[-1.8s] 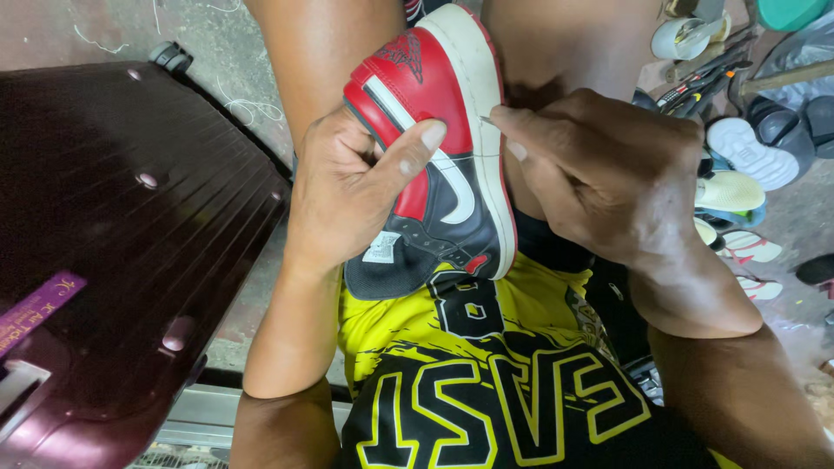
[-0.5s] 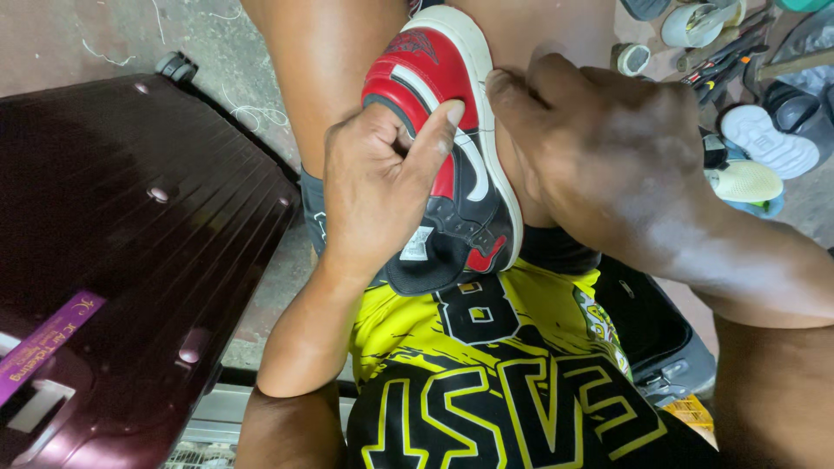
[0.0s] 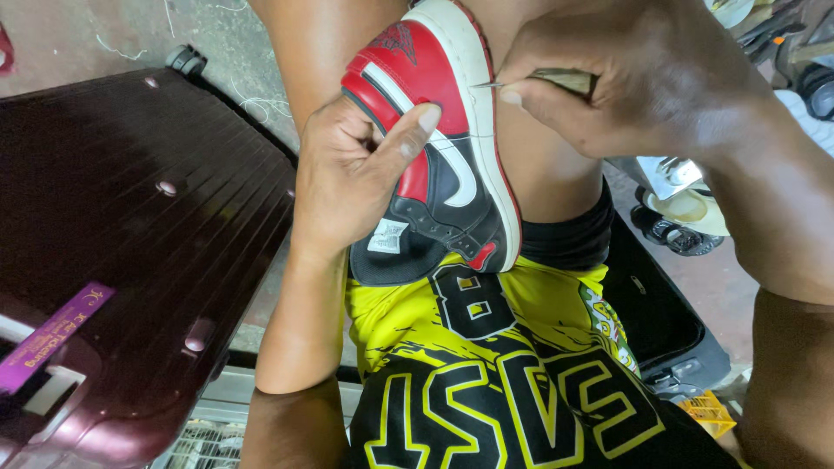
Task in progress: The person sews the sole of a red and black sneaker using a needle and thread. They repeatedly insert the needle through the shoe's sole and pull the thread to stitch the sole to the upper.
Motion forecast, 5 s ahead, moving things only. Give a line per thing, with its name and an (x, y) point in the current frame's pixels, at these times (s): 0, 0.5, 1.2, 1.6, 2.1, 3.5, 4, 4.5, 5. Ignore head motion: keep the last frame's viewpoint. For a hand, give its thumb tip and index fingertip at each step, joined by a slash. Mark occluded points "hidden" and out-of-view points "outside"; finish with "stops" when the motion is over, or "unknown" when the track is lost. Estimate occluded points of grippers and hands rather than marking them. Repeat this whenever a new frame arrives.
red, black and white sneaker: (438, 150) (450, 136) (441, 136) (441, 136) (438, 133) (448, 140) (490, 176) (711, 198) (709, 203)
stitching awl with wooden handle: (541, 79) (494, 75) (503, 71) (546, 57) (547, 54) (545, 74) (662, 49) hidden hidden
left hand: (431, 116)/(434, 110) (443, 104)/(447, 92) (435, 110)/(443, 100) (439, 110)/(448, 103) (441, 104)/(447, 88) (447, 115)/(456, 97) (503, 190)/(503, 178) (597, 465)/(671, 435) (635, 465)/(685, 417)
right hand: (514, 97)/(523, 89) (531, 124)/(533, 97) (509, 81)/(521, 68) (508, 82)/(529, 73) (508, 80)/(534, 83) (508, 87)/(520, 75) (661, 79)/(606, 19) (679, 286)/(606, 237) (647, 281)/(620, 250)

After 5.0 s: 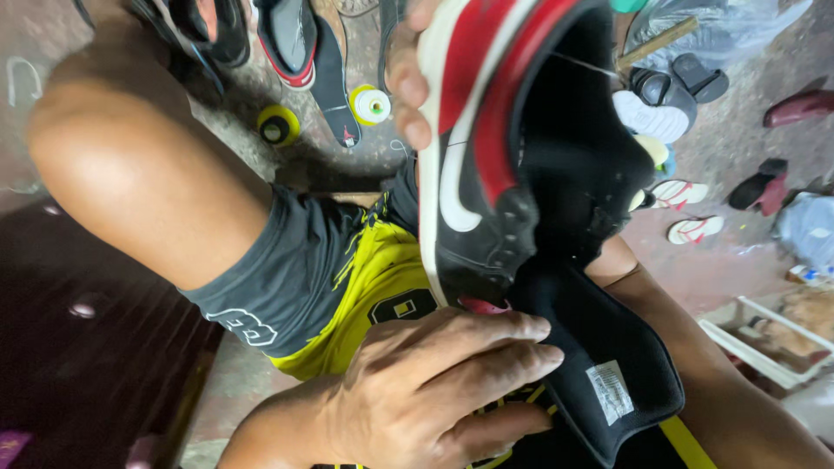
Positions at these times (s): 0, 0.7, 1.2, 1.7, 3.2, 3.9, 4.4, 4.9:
red, black and white sneaker: (534, 169) (524, 221) (559, 267) (449, 221) (326, 184) (310, 167) (315, 150) (304, 169)
stitching awl with wooden handle: hidden hidden hidden hidden hidden (329, 113) (366, 99) (398, 87)
left hand: (541, 422)/(545, 352) (588, 467)/(590, 434) outside (510, 396)/(500, 355) (319, 172)/(321, 146) (301, 161)/(306, 151) (324, 145)/(318, 136) (305, 161)/(307, 148)
right hand: (534, 255)/(507, 236) (537, 264)/(504, 246) (567, 293)/(527, 272) (491, 107)/(442, 82) (394, 149)/(369, 128) (375, 126)/(340, 103) (401, 134)/(356, 91) (388, 104)/(374, 100)

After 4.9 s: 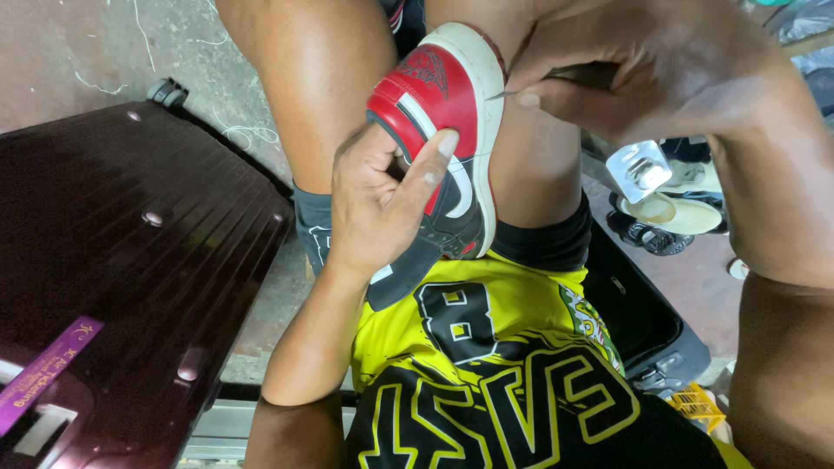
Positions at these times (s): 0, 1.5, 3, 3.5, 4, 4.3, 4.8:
red, black and white sneaker: (443, 146) (467, 152) (458, 140) (456, 136) (451, 137) (450, 133) (444, 131)
stitching awl with wooden handle: (554, 78) (575, 85) (563, 76) (556, 71) (557, 87) (513, 80) (494, 77)
left hand: (446, 139)/(450, 126) (458, 144)/(463, 121) (451, 132)/(454, 109) (453, 124)/(454, 109) (447, 128)/(451, 102) (447, 122)/(447, 106) (442, 120)/(444, 99)
right hand: (537, 93)/(524, 87) (536, 103)/(544, 98) (523, 96)/(544, 97) (523, 93)/(537, 98) (546, 93)/(541, 77) (539, 88)/(538, 76) (531, 94)/(534, 81)

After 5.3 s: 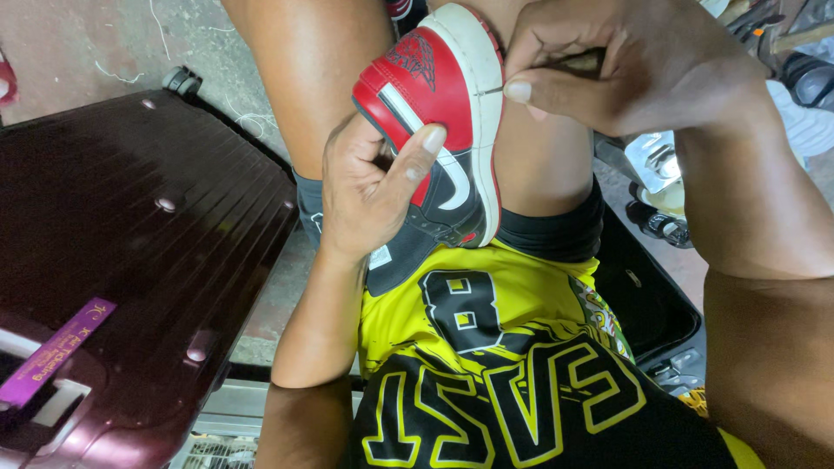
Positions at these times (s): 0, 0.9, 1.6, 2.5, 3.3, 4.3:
red, black and white sneaker: (440, 138) (434, 131) (441, 143) (459, 155) (458, 169) (450, 160)
stitching awl with wooden handle: (547, 70) (544, 80) (500, 113) (526, 126) (581, 109) (563, 95)
left hand: (436, 131)/(440, 111) (431, 128)/(433, 103) (455, 173)/(446, 149) (479, 188)/(471, 169) (454, 195)/(458, 172) (448, 174)/(451, 155)
right hand: (510, 98)/(518, 96) (521, 93)/(523, 80) (545, 118)/(527, 104) (566, 133)/(550, 118) (552, 141)/(546, 135) (526, 127)/(535, 127)

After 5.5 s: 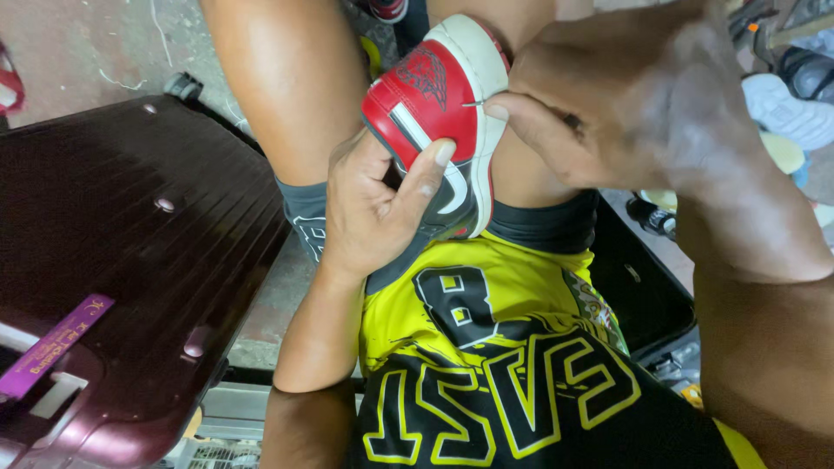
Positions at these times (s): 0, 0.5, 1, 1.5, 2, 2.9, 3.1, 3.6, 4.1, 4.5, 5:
red, black and white sneaker: (440, 130) (442, 141) (442, 115) (468, 117) (476, 114) (478, 106) (482, 104) (484, 110) (479, 104) (482, 93) (487, 111)
stitching awl with wooden handle: (485, 102) (562, 85) (588, 114) (544, 111) (552, 108) (600, 79) (597, 82) (597, 91) (600, 88) (608, 87) (571, 109)
left hand: (440, 147)/(441, 123) (441, 154)/(444, 132) (460, 155)/(457, 137) (483, 160)/(483, 142) (491, 157)/(488, 139) (490, 160)/(489, 147) (492, 157)/(494, 138) (492, 158)/(494, 137) (495, 152)/(498, 134) (506, 141)/(503, 121) (514, 165)/(508, 141)
right hand: (493, 114)/(540, 94) (512, 106)/(533, 107) (578, 128)/(579, 102) (583, 128)/(573, 111) (589, 130)/(579, 112) (573, 115)/(569, 105) (573, 109)/(575, 93) (563, 114)/(587, 104) (557, 113)/(579, 107) (549, 116)/(571, 105) (600, 112)/(602, 98)

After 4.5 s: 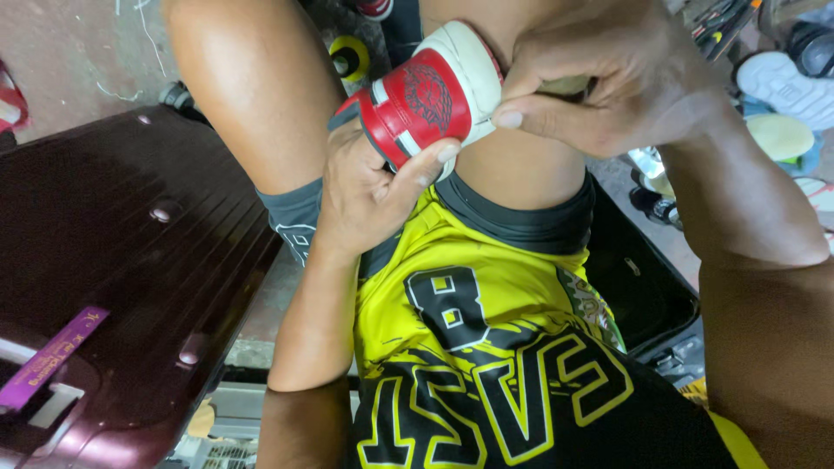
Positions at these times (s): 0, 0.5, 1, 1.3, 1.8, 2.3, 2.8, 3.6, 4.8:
red, black and white sneaker: (425, 102) (435, 119) (436, 123) (436, 120) (442, 120) (429, 125) (428, 122) (427, 119) (434, 122)
stitching awl with wooden handle: (547, 91) (511, 115) (506, 122) (506, 119) (506, 118) (551, 86) (549, 93) (547, 96) (498, 117)
left hand: (454, 148)/(449, 129) (466, 171)/(458, 147) (473, 171)/(459, 147) (474, 168)/(460, 147) (480, 168)/(471, 148) (461, 177)/(452, 154) (459, 176)/(451, 152) (459, 172)/(449, 149) (470, 178)/(459, 157)
right hand: (492, 122)/(513, 110) (540, 117)/(539, 103) (538, 128)/(541, 118) (542, 125)/(542, 114) (564, 155)/(533, 121) (528, 121)/(520, 118) (507, 121)/(516, 122) (507, 129)/(516, 119) (533, 124)/(530, 113)

